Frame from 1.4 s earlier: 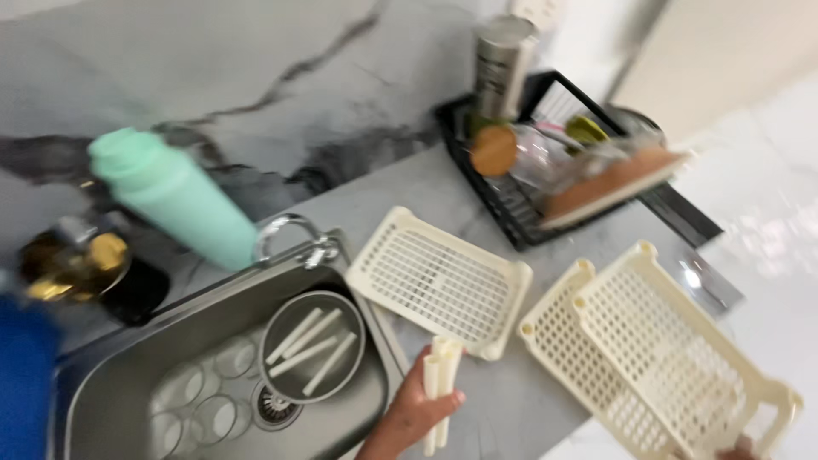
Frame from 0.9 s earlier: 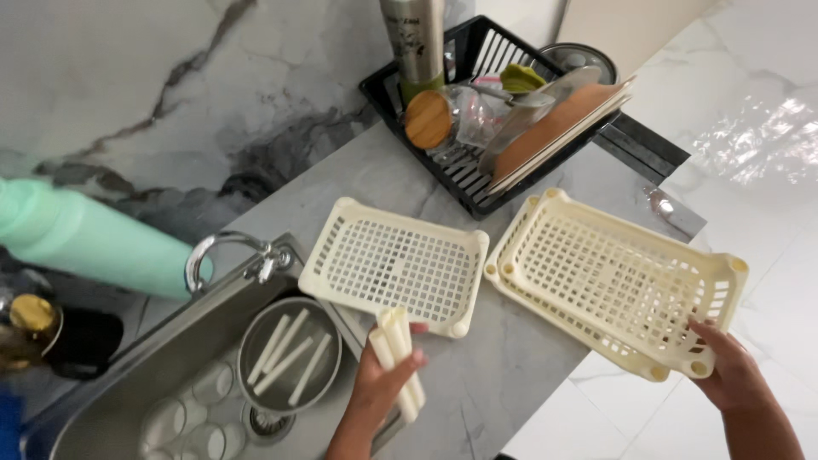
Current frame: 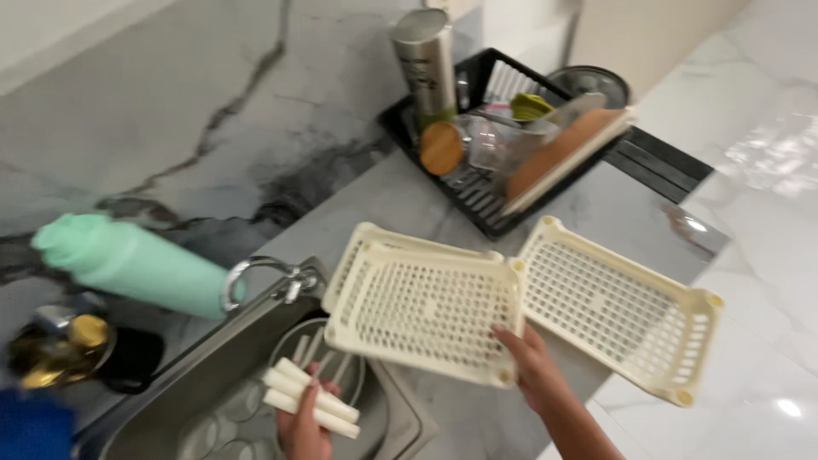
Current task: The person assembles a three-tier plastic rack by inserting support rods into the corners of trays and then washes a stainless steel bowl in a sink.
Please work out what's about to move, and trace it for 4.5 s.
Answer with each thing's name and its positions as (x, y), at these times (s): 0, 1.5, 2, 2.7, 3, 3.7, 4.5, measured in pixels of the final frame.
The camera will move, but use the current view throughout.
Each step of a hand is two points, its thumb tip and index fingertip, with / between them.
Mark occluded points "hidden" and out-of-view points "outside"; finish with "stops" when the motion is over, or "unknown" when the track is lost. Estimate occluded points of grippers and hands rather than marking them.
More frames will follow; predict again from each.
cream perforated plastic tray: (428, 310) (385, 404) (417, 412) (470, 421) stops
cream perforated plastic tray: (613, 307) (596, 296) (592, 307) stops
bunch of cream plastic rods: (311, 399) outside outside (343, 404) (332, 402) (365, 410) (364, 398)
cream plastic rod: hidden hidden hidden hidden (390, 353) (363, 376) (351, 387)
left hand: (316, 389)/(296, 374) outside outside (364, 407)/(350, 373) (362, 389)/(352, 371) (383, 404)/(371, 390) (377, 411)/(370, 383)
right hand: (497, 336)/(490, 327) (623, 366)/(612, 354) (553, 409)/(556, 363) (493, 393)/(490, 360) (400, 336)/(397, 328) (362, 386)/(370, 365) (352, 393)/(360, 381)

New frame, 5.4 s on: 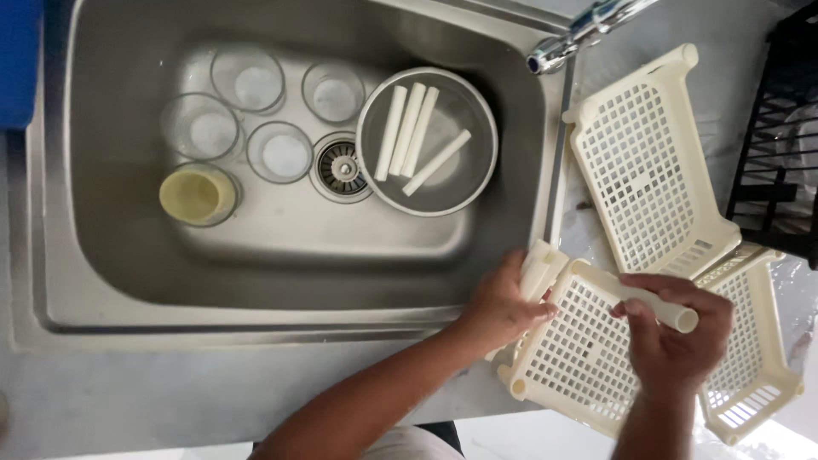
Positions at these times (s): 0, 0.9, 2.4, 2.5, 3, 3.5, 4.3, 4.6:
cream perforated plastic tray: (588, 351) (588, 351) (588, 351) (588, 351) (588, 351) (588, 351) (620, 379) (591, 357)
bunch of cream plastic rods: (534, 281) (539, 284) (539, 283) (538, 280) (518, 268) (475, 197) (648, 160) (648, 160)
cream plastic rod: (636, 298) (602, 277) (597, 268) (598, 274) (624, 270) (655, 263) (685, 306) (647, 280)
left hand: (558, 316)/(545, 274) (549, 321)/(536, 285) (549, 315)/(531, 289) (550, 320)/(532, 293) (551, 286)/(538, 270) (532, 214)/(511, 187) (684, 356)/(678, 274) (649, 306)/(652, 286)
right hand: (631, 311)/(669, 302) (622, 296)/(671, 301) (612, 293)/(634, 287) (609, 304)/(639, 286) (677, 303)/(656, 280) (640, 287)/(715, 256) (575, 280)/(606, 261) (554, 275)/(569, 261)

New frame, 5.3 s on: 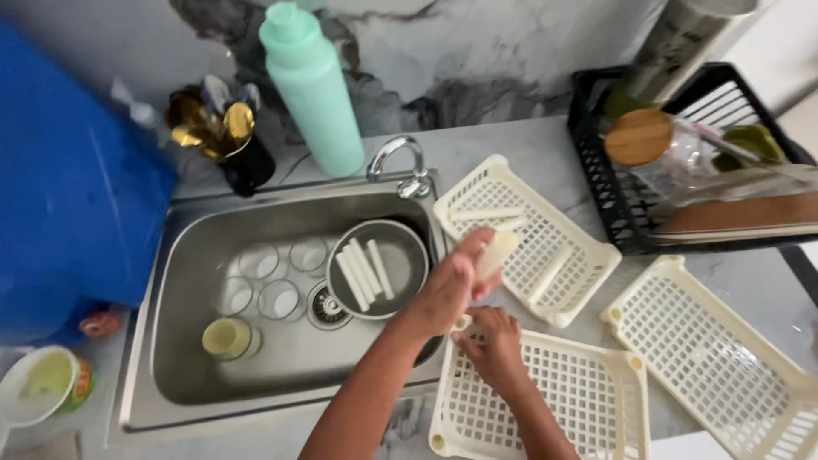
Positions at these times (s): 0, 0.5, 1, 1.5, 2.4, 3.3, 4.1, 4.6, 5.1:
cream perforated plastic tray: (543, 399) (564, 432) (531, 455) outside outside outside (732, 340) stops
bunch of cream plastic rods: (492, 220) (492, 220) (492, 220) (492, 220) (492, 220) (492, 220) (492, 220) (416, 250) (698, 342)
cream plastic rod: (495, 254) (498, 367) (470, 374) (464, 396) (456, 431) (466, 295) (451, 237) (459, 232) (439, 249)
left hand: (460, 272)/(494, 238) (484, 382)/(486, 355) (452, 385)/(468, 365) (435, 406)/(461, 385) (447, 443)/(419, 433) (479, 315)/(469, 314) (456, 267)/(439, 241) (449, 269)/(431, 248) (673, 344)/(667, 323)
right hand: (455, 343)/(465, 321) (576, 381)/(548, 368) (528, 402)/(499, 373) (531, 423)/(495, 393) (446, 445)/(460, 457) (640, 323)/(644, 326) (527, 265)/(529, 242) (569, 275)/(566, 280) (708, 382)/(730, 351)

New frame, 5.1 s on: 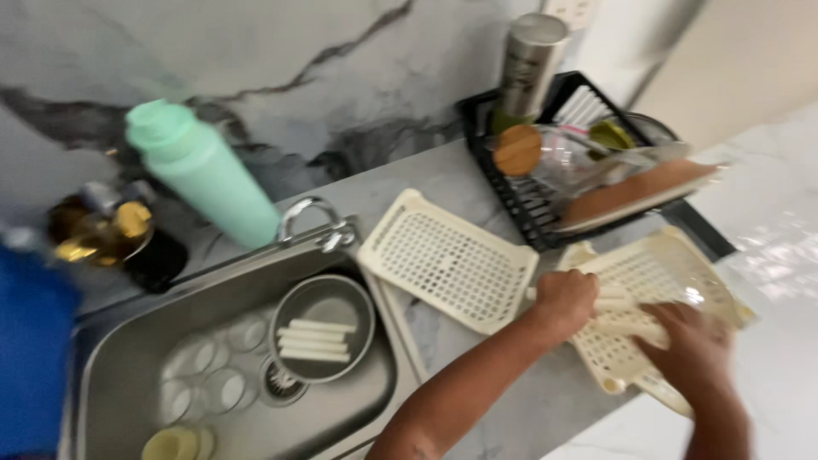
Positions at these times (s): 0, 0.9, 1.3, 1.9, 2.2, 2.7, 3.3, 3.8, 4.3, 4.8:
cream perforated plastic tray: (447, 262) (442, 276) (424, 296) (418, 315) (410, 320) (403, 324) (385, 342) (369, 330) (410, 369) (438, 355)
bunch of cream plastic rods: (620, 313) (637, 319) stops
cream plastic rod: (367, 293) (337, 336) (344, 353) (360, 357) (379, 382) (346, 384) (362, 414) (334, 415) (499, 283) (475, 250)
cream plastic rod: hidden (595, 300) (595, 300) (595, 300) (595, 300) (595, 300) (595, 300) (595, 300) (595, 300) (602, 282)
left hand: (597, 322)/(589, 305) (342, 347)/(347, 333) (347, 370)/(351, 341) (353, 386)/(354, 352) (370, 394)/(382, 414) (346, 423)/(341, 379) (347, 432)/(348, 439) (350, 442)/(331, 420) (357, 385)/(365, 357) (405, 366)/(405, 363)
right hand: (636, 348)/(644, 314) (400, 307)/(405, 287) (407, 343)/(404, 327) (393, 365)/(401, 355) (403, 398)/(393, 372) (382, 393)/(383, 375) (363, 405)/(372, 421) outside/(357, 415) (489, 326)/(458, 328) (589, 305)/(623, 299)

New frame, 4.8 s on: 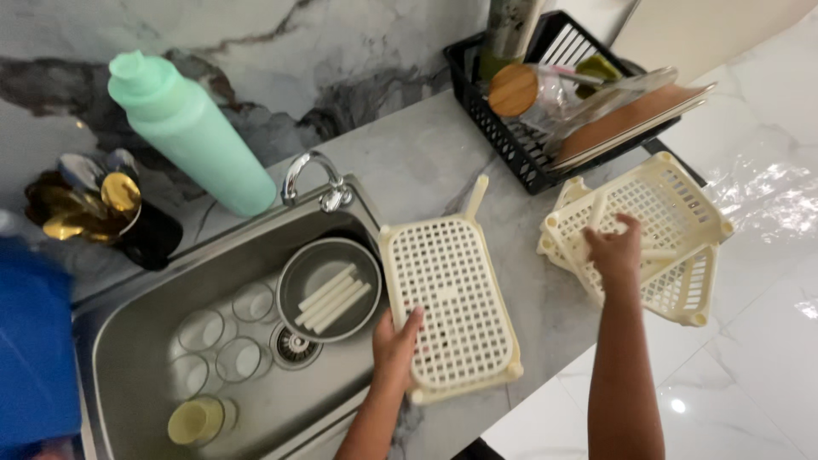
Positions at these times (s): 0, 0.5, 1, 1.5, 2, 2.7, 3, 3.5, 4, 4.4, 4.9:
cream perforated plastic tray: (447, 304) (445, 286) (443, 287) (444, 286) (446, 288) (444, 288) (442, 288) (441, 288) (443, 288) (441, 281) (435, 270)
cream plastic rod: (476, 198) (473, 187) (471, 187) (471, 188) (474, 187) (467, 189) (464, 189) (462, 192) (464, 189) (454, 179) (439, 169)
cream plastic rod: (597, 215) (558, 332) (566, 344) (537, 356) (529, 355) (519, 354) (519, 353) (525, 352) (532, 340) (538, 328) (537, 303)
left hand: (419, 317)/(417, 315) (426, 311)/(403, 298) (422, 314)/(412, 300) (425, 315)/(415, 300) (426, 314)/(410, 300) (426, 311)/(412, 295) (422, 311)/(409, 294) (428, 312)/(414, 297) (425, 314)/(411, 298) (424, 307)/(415, 296) (421, 302)/(408, 288)
right hand: (587, 238)/(618, 228) (540, 351)/(540, 332) (551, 356)/(544, 346) (570, 379)/(566, 367) (534, 355)/(537, 361) (545, 360)/(551, 362) (538, 364)/(543, 352) (553, 358)/(560, 361) (548, 368)/(550, 362) (652, 257)/(654, 243) (648, 268)/(642, 252)

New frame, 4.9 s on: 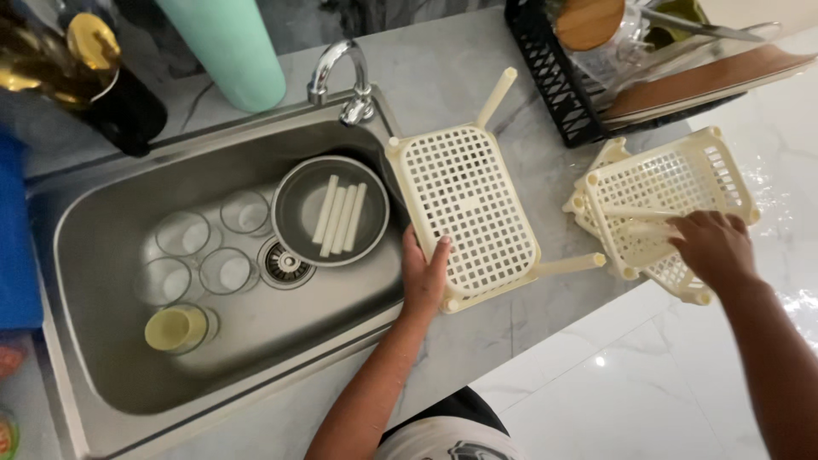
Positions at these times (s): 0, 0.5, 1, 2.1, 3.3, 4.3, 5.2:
cream perforated plastic tray: (465, 212) (460, 215) (456, 215) (454, 217) (443, 214) (467, 242) (418, 237)
cream plastic rod: (496, 97) (487, 105) (478, 106) (473, 109) (460, 106) (435, 131) (310, 188)
cream plastic rod: (570, 264) (560, 271) (563, 275) (553, 276) (544, 269) (590, 240) (510, 149)
cream plastic rod: (652, 230) (483, 317) (495, 297) (447, 307) (516, 289) (544, 326) (544, 244)
left hand: (446, 245)/(430, 227) (427, 247)/(417, 226) (424, 243)/(420, 228) (426, 243)/(423, 235) (423, 244)/(418, 235) (370, 216)/(363, 217) (342, 290)/(341, 283)
right hand: (672, 245)/(669, 228) (517, 337)/(520, 317) (480, 316)/(479, 302) (492, 301)/(489, 308) (475, 311)/(474, 316) (531, 347)/(530, 345) (518, 288)/(508, 285)

